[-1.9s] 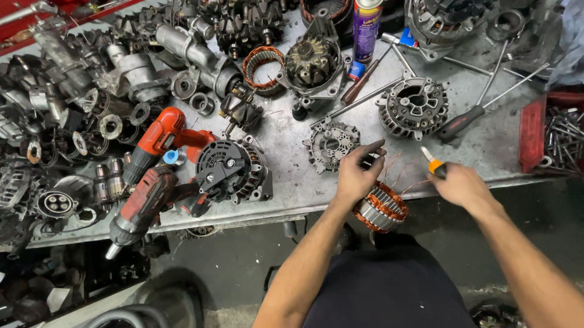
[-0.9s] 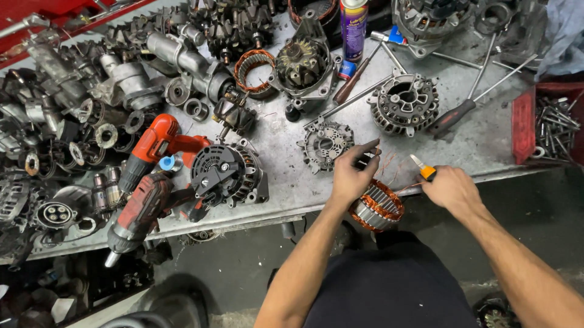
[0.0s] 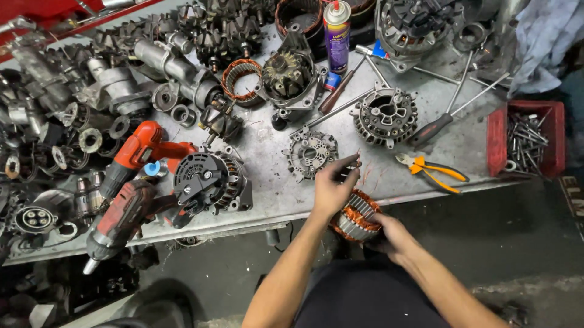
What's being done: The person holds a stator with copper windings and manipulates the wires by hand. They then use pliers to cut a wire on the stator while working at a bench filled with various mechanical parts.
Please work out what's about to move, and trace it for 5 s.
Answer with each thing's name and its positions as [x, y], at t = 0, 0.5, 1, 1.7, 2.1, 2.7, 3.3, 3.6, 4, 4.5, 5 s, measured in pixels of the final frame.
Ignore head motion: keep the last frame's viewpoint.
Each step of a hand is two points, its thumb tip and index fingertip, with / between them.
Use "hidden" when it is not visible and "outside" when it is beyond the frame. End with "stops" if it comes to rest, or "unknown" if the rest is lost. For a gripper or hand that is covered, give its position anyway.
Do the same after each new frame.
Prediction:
stator with copper windings: [357, 217] [372, 239] [366, 261] [351, 277] [350, 275] [347, 292] [361, 296] [357, 303] [354, 304] [355, 309] [353, 311]
left hand: [357, 173]/[355, 157] [338, 223]/[342, 215] [331, 238]/[339, 242] [318, 276]/[316, 262] [315, 277]/[313, 264] [313, 276]/[310, 257] [327, 263]/[335, 248] [329, 268]/[334, 248] [323, 253]/[331, 256] [323, 255]/[336, 250] [321, 246]/[335, 237]
right hand: [374, 214]/[364, 216] [395, 234]/[386, 219] [387, 242]/[375, 239] [377, 254]/[364, 256] [374, 259]/[364, 244] [370, 273]/[357, 259] [384, 267]/[367, 263] [373, 271]/[357, 266] [372, 274]/[356, 271] [371, 284]/[357, 279] [368, 288]/[354, 278]

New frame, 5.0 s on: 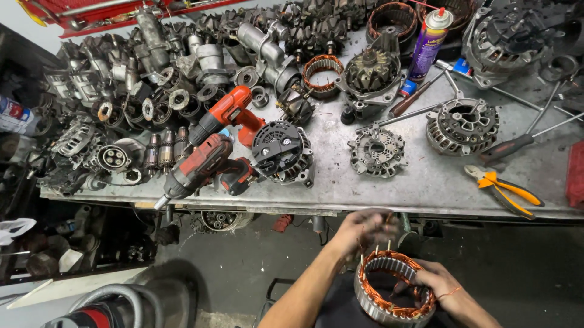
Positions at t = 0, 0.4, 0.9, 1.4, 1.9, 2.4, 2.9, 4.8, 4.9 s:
stator with copper windings: [395, 289] [395, 290] [395, 290] [397, 288] [402, 271] [408, 274] [413, 250] [404, 182] [402, 200]
left hand: [377, 217]/[390, 215] [387, 232]/[404, 224] [390, 225]/[403, 226] [389, 217]/[402, 216] [347, 204]/[352, 202] [406, 257]/[415, 232] [407, 245]/[393, 224] [391, 224]/[402, 211] [365, 227]/[371, 215]
right hand: [413, 272]/[396, 263] [413, 273]/[397, 268] [415, 274]/[400, 269] [413, 269]/[395, 265] [422, 261]/[404, 260] [426, 258]/[408, 261] [462, 241]/[430, 239] unknown

